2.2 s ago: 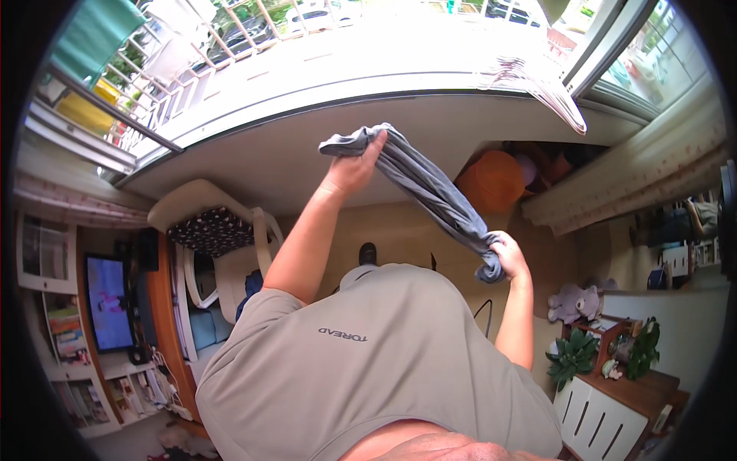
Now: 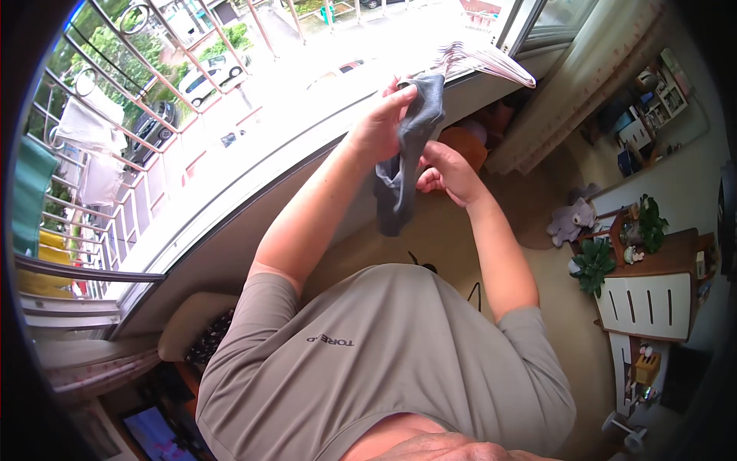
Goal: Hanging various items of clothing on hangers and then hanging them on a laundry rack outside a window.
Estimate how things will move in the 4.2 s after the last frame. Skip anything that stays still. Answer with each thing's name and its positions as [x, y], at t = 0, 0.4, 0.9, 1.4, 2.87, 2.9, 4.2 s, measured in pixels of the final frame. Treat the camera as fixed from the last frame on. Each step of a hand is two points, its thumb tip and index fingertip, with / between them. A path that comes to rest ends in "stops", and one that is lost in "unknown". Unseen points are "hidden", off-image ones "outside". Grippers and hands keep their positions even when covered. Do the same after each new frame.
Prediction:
grey tank top: [408, 150] [390, 139] [389, 142] [409, 156] [417, 180] [414, 180] [435, 139]
pale pink clothes hanger: hidden hidden hidden hidden [483, 60] [483, 59] [456, 94]
left hand: [405, 91]/[413, 82] [374, 96]/[401, 63] [351, 103]/[371, 51] [371, 120]/[378, 80] [404, 172]/[386, 153] [398, 172]/[379, 152] [382, 127]/[380, 109]
right hand: [431, 142]/[415, 146] [394, 141]/[409, 123] [435, 131]/[445, 130] [505, 117]/[503, 100] [509, 68]/[509, 70] [508, 68]/[510, 70] [499, 92]/[502, 96]

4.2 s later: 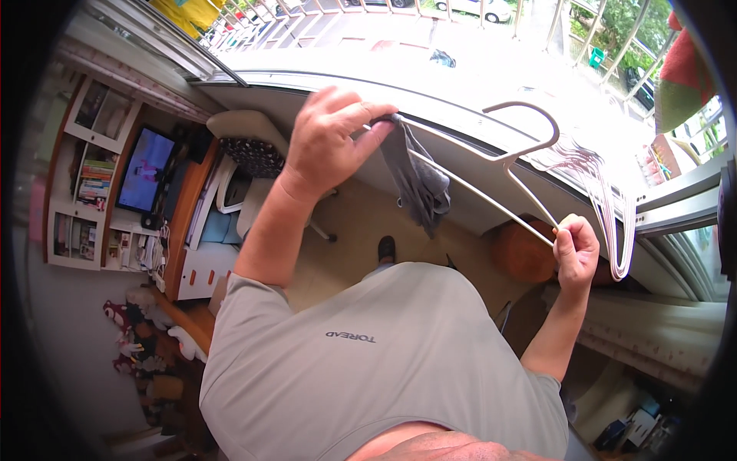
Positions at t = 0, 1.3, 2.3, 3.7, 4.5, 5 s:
grey tank top: [417, 179] [304, 126] [301, 123] [403, 130] [413, 124] [412, 122]
pale pink clothes hanger: [497, 173] [296, 93] [302, 81] [400, 107] [411, 100] [412, 97]
left hand: [380, 125]/[389, 110] [230, 97]/[231, 87] [255, 87]/[257, 80] [347, 88]/[348, 80] [355, 85]/[355, 77] [357, 84]/[357, 76]
right hand: [562, 230]/[562, 237] [458, 121]/[457, 106] [369, 115]/[377, 98] [668, 166]/[672, 169] [664, 171]/[664, 172] [676, 161]/[681, 161]

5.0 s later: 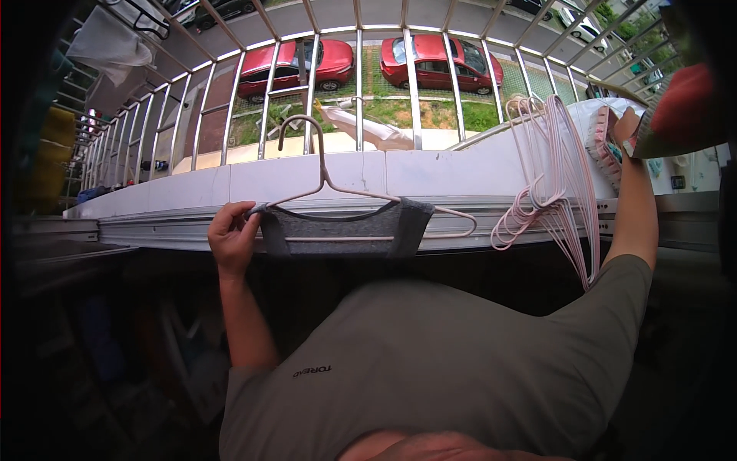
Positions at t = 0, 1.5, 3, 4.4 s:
grey tank top: [343, 232] [334, 235] [342, 230] [135, 324]
pale pink clothes hanger: [327, 198] [314, 203] [324, 196] [76, 302]
yellow clothespin: hidden [404, 200] [417, 195] [62, 258]
left hand: [256, 214]/[252, 206] [247, 218]/[242, 209] [257, 212]/[253, 204] [100, 377]/[94, 372]
right hand: [619, 114]/[623, 112] [616, 139]/[620, 140] [628, 139]/[635, 141] [86, 59]/[110, 10]

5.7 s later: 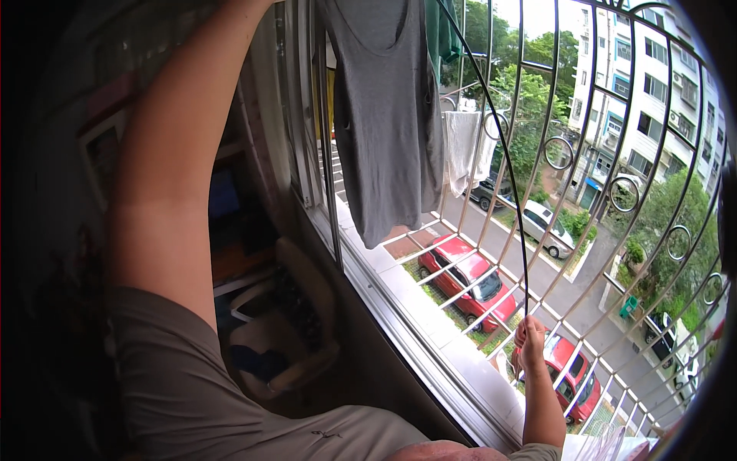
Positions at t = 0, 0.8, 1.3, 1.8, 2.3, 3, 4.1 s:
grey tank top: [386, 121] [420, 84] stops
thin black rack rod: [510, 173] [517, 170] [516, 128] [479, 89] [485, 115] hidden hidden
left hand: outside [407, 121]/[417, 94] [331, 287]/[339, 266] [244, 369]/[242, 361] [267, 374]/[267, 368] [302, 395]/[302, 390] [283, 378]/[275, 374]
right hand: [530, 317]/[524, 333] [530, 294]/[519, 306] [524, 164]/[510, 166] [486, 110]/[474, 113] [491, 141]/[481, 144] [551, 136]/[539, 131] [418, 314]/[427, 307]

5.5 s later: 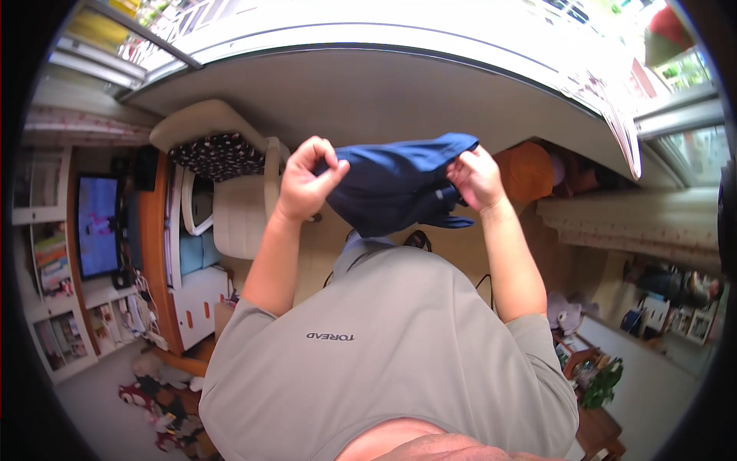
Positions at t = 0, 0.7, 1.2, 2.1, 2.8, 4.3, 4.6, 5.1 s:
pink wire hanger with twisted neck: hidden hidden hidden hidden hidden [524, 97] [507, 76] [516, 96]
navy blue T-shirt: [397, 184] [464, 109] [426, 111] [450, 165] [509, 146] [458, 106] [438, 94] [374, 105]
left hand: [345, 165]/[331, 167] [417, 74]/[411, 87] [466, 118]/[472, 119] [422, 128]/[435, 102] [503, 124]/[510, 121] [437, 73]/[443, 78] [426, 74]/[429, 76] [356, 69]/[354, 76]
right hand: [459, 150]/[455, 145] [564, 125]/[565, 129] [454, 43]/[454, 18] [490, 152]/[473, 147] [606, 138]/[615, 132] [616, 133]/[624, 125] [540, 140]/[538, 105] [589, 152]/[579, 155]

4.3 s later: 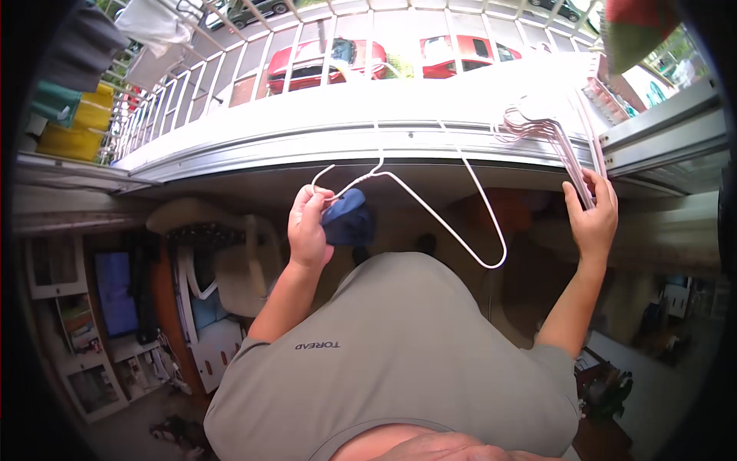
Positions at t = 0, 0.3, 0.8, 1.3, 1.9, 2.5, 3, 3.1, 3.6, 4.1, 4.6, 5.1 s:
pink wire hanger with twisted neck: [426, 184] [397, 170] [404, 197] [287, 210] [229, 160] [203, 236] [197, 223] [186, 225] [164, 211] [184, 107] [169, 105] [90, 176]
navy blue T-shirt: [348, 219] [323, 217] [283, 226] [241, 215] [238, 223] [244, 236] [233, 231] [224, 232] [198, 254] [188, 240] [183, 239] [142, 256]
left hand: [318, 194]/[326, 197] [310, 195]/[317, 193] [261, 194]/[264, 197] [233, 209]/[237, 196] [193, 202]/[194, 181] [202, 244]/[208, 233] [176, 246]/[180, 235] [171, 243]/[174, 233] [160, 232]/[161, 215] [139, 228]/[144, 231] [124, 214]/[134, 203] [89, 234]/[91, 233]
right hand: [564, 190]/[578, 174] [446, 233]/[440, 193] [490, 258]/[476, 262] [377, 219]/[371, 225] [310, 232]/[301, 217] [322, 241]/[301, 222] [312, 188]/[305, 167] [295, 189]/[289, 168] [235, 182]/[229, 172] [248, 119]/[246, 106] [217, 121]/[224, 107] [144, 132]/[152, 116]

